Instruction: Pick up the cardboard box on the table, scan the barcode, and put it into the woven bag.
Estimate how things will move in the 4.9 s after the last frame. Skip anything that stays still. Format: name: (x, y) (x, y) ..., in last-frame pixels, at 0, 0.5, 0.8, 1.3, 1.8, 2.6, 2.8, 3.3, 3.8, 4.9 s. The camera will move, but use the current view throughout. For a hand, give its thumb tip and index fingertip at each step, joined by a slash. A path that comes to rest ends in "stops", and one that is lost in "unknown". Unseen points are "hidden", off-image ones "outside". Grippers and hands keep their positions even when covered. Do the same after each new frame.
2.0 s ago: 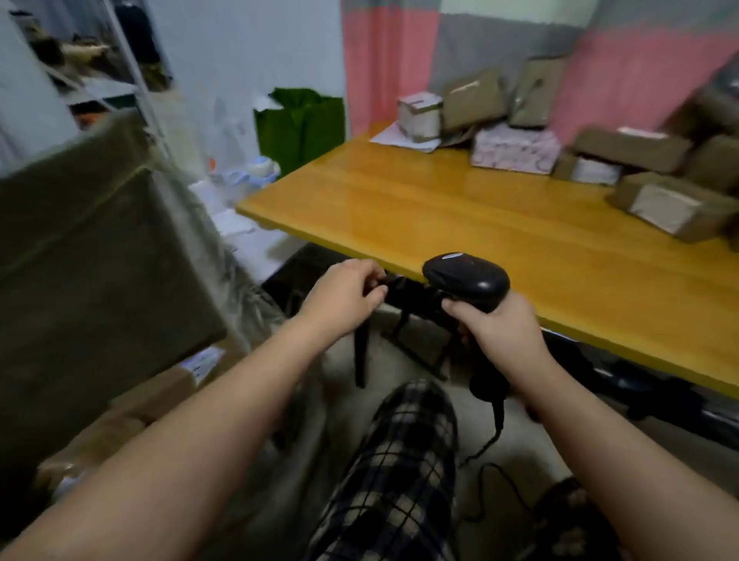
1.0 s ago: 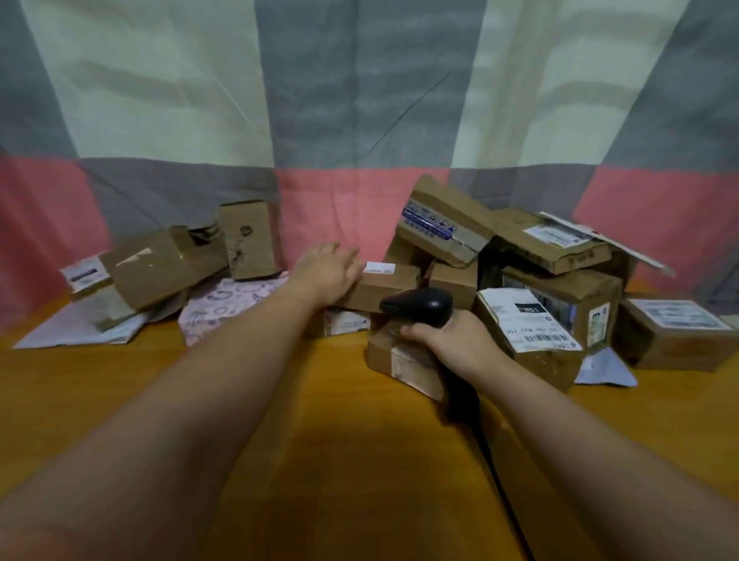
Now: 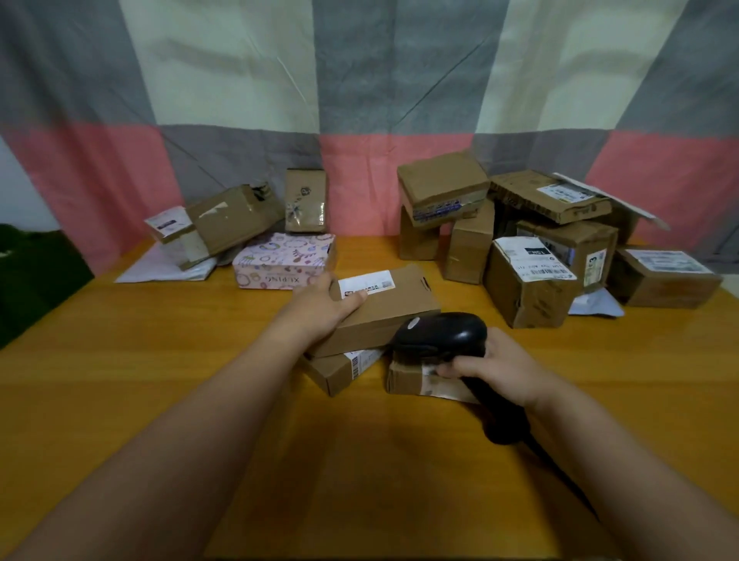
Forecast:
black barcode scanner: (460, 356) (453, 342) (467, 333) (459, 341) (459, 346) (403, 414) (403, 410) (395, 419) outside outside
flat cardboard box with small barcode label: (375, 309) (350, 335) (351, 320) (346, 336) (340, 328) (274, 303) (265, 302) (265, 302) outside outside
small cardboard box with blue-edged stickers: (341, 365) (314, 387) stops
small taped cardboard box with red-logo label: (427, 378) (440, 442) stops
left hand: (366, 289)/(336, 275) (309, 334)/(272, 303) (281, 307)/(273, 294) (269, 321)/(255, 313) (276, 369)/(257, 332) (240, 355)/(199, 330) (235, 355)/(196, 329) (234, 359)/(191, 334) outside unknown
right hand: (435, 371)/(421, 344) (414, 347)/(413, 322) (437, 324)/(435, 301) (424, 323)/(424, 314) (418, 341)/(433, 321) (353, 416)/(369, 413) (353, 415)/(368, 404) (342, 422)/(359, 420) outside outside

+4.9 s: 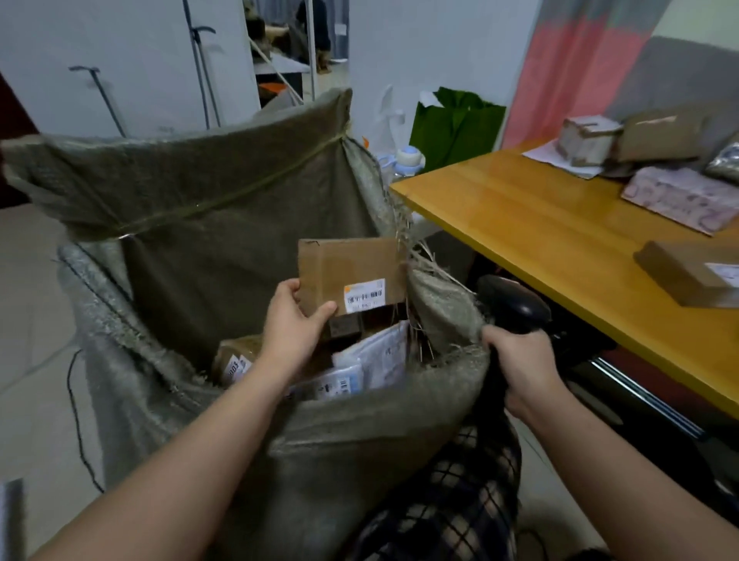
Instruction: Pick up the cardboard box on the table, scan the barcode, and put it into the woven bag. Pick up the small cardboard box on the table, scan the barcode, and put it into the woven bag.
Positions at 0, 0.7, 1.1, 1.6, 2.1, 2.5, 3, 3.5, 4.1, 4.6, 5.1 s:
black barcode scanner: (509, 322) (495, 343) (621, 332) outside outside outside outside outside outside outside (467, 325)
flat cardboard box with small barcode label: (352, 275) (342, 314) hidden hidden hidden hidden hidden hidden hidden hidden hidden
small cardboard box with blue-edged stickers: (693, 273) (693, 273) (693, 273) outside outside outside outside (678, 241) (651, 240) (653, 244) (362, 258)
large gray-green woven bag: (254, 312) (259, 305) (426, 263) stops
left hand: (333, 303)/(302, 280) (360, 313)/(343, 296) (531, 280)/(522, 265) (734, 301)/(707, 252) outside outside outside (621, 243)/(608, 238) (610, 250)/(596, 238) (610, 253)/(590, 239) (338, 302)/(322, 286)
right hand: (476, 340)/(477, 323) (465, 351)/(484, 332) (581, 324)/(604, 321) outside outside outside outside outside (697, 336)/(708, 346) (695, 333)/(703, 341) (441, 336)/(451, 324)

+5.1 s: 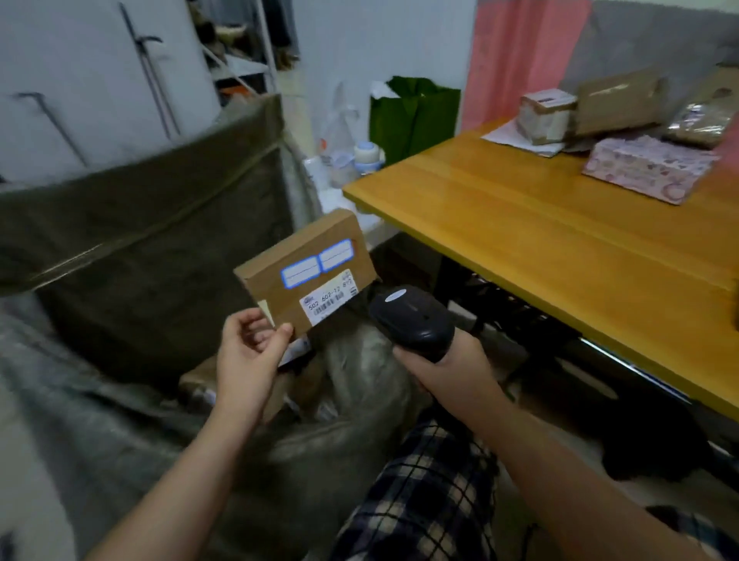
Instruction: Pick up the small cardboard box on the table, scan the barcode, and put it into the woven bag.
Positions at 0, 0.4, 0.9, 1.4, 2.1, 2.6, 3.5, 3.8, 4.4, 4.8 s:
black barcode scanner: (418, 335) (347, 340) (391, 323) (681, 357) outside outside outside outside outside outside
small cardboard box with blue-edged stickers: (307, 274) (251, 308) (290, 316) hidden hidden hidden hidden hidden hidden hidden
small taped cardboard box with red-logo label: outside outside outside outside outside outside outside outside (686, 240) (686, 234)
left hand: (284, 325)/(264, 311) (236, 339)/(213, 320) (313, 308)/(308, 293) (566, 309)/(563, 285) outside (732, 254)/(697, 283) (723, 249)/(647, 189) (679, 256)/(666, 211) (627, 228)/(615, 202) (619, 228)/(607, 202)
right hand: (392, 350)/(401, 337) (330, 356)/(344, 349) (374, 335)/(386, 332) (640, 348)/(650, 342) outside outside outside outside (728, 313)/outside (728, 308)/outside

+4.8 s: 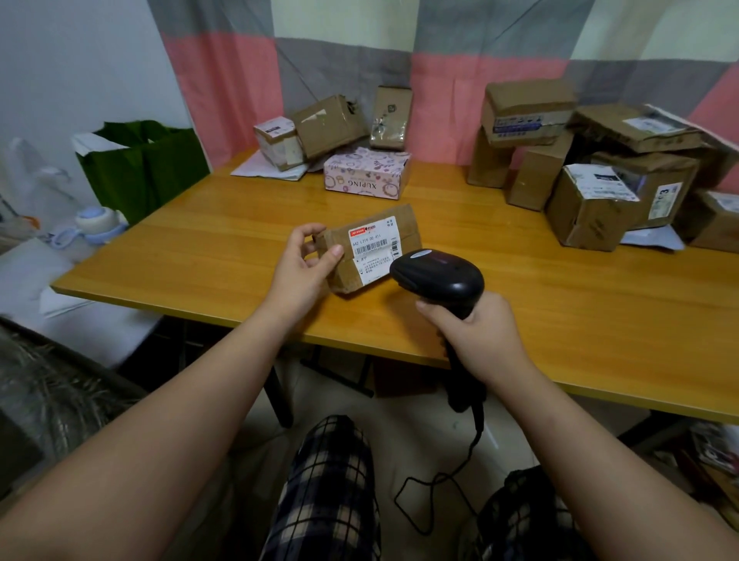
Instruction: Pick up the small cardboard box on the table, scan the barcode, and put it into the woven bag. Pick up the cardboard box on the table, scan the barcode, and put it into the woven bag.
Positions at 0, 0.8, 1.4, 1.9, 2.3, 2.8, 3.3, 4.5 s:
black barcode scanner: (448, 301) (246, 382) (58, 497) (123, 439) (302, 316) (449, 182) (402, 106) (500, 202)
small taped cardboard box with red-logo label: (369, 248) (101, 396) outside outside outside hidden hidden hidden
cardboard box with large white label: (328, 125) (328, 125) (328, 125) (328, 125) (328, 125) (328, 125) (340, 122) (401, 200)
pink patterned box: (366, 172) (366, 172) (366, 172) (366, 172) (366, 172) (366, 172) (366, 172) (462, 273)
small cardboard box with round logo: (390, 117) (390, 117) (390, 117) (390, 117) (390, 117) (390, 117) (384, 115) (469, 189)
left hand: (338, 248)/(324, 227) (114, 418)/(75, 398) outside outside (206, 331)/(199, 311) (339, 196)/(325, 166) (350, 143)/(329, 73) (414, 237)/(364, 174)
right hand: (414, 299)/(427, 306) (215, 408)/(218, 389) (23, 535)/(54, 517) (92, 466)/(111, 459) (276, 326)/(289, 335) (418, 179)/(428, 191) (384, 91)/(402, 97) (478, 188)/(470, 203)

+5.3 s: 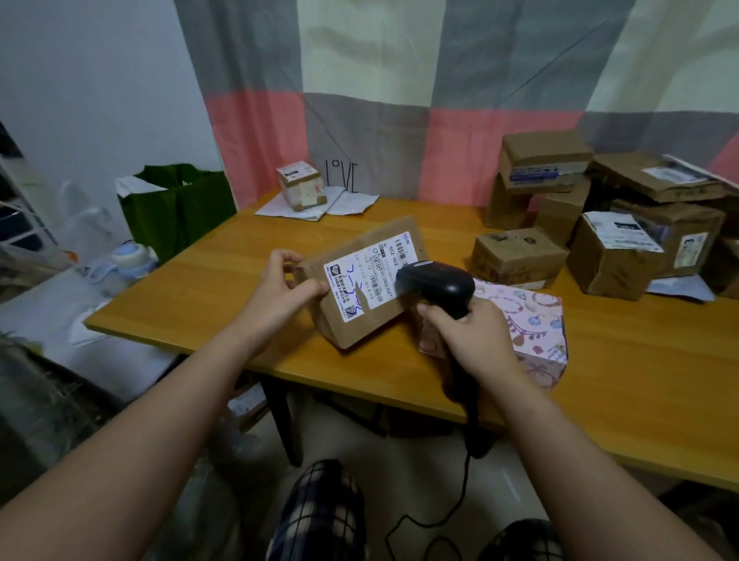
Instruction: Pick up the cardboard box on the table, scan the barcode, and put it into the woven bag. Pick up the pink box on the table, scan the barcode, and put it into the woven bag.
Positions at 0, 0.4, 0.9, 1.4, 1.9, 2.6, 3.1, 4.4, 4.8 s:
black barcode scanner: (445, 307) (445, 305) (451, 290) (426, 306) (428, 323) (431, 325) (421, 308) (141, 482) (174, 476)
cardboard box with large white label: (366, 282) (385, 275) (369, 274) (365, 272) (365, 269) (363, 267) (347, 260) outside outside
large gray-green woven bag: (58, 422) (58, 422) (58, 422) (58, 422) (58, 422) (58, 422) (58, 422) outside outside
left hand: (329, 284)/(307, 262) (382, 268)/(355, 248) (360, 308)/(315, 256) (334, 231)/(334, 220) (331, 226)/(333, 218) (327, 222)/(328, 214) (337, 264)/(304, 212) outside outside
right hand: (421, 302)/(433, 312) (421, 299)/(434, 315) (426, 283)/(431, 294) (396, 308)/(409, 319) (403, 325)/(414, 330) (406, 328)/(414, 347) (392, 310)/(402, 328) (109, 538)/(100, 506) (136, 537)/(158, 467)

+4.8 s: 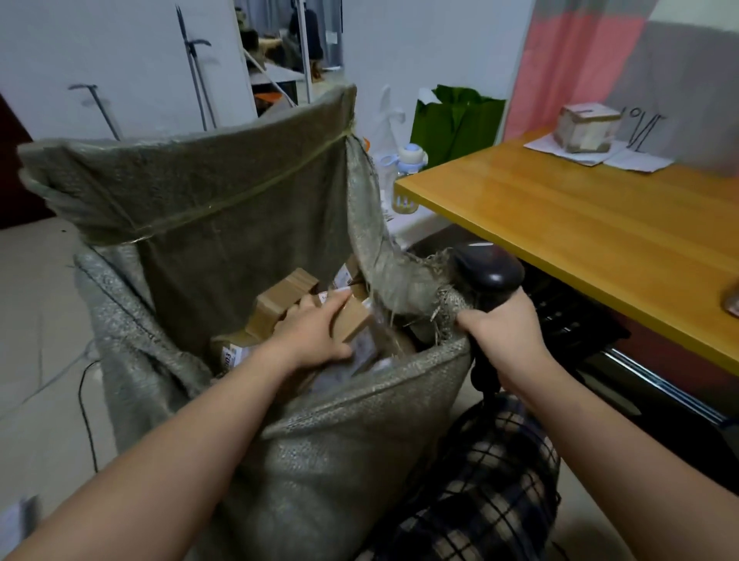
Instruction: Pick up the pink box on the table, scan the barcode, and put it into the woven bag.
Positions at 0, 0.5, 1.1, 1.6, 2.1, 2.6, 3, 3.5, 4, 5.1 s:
black barcode scanner: (486, 289) (495, 316) outside outside outside outside outside outside outside (416, 308)
pink patterned box: (732, 302) (732, 302) (732, 302) outside (712, 242) (732, 259) (673, 250) (673, 249) (652, 250) (322, 365)
large gray-green woven bag: (254, 312) (484, 219) stops
left hand: (351, 348)/(350, 285) (398, 301)/(386, 269) outside outside outside/(711, 195) outside (720, 214)/(683, 191) (719, 215)/(680, 193) (704, 214)/(664, 187) (334, 354)/(316, 327)
right hand: (454, 313)/(470, 280) (468, 329)/(485, 310) outside outside outside outside outside outside outside (397, 319)/(409, 314)

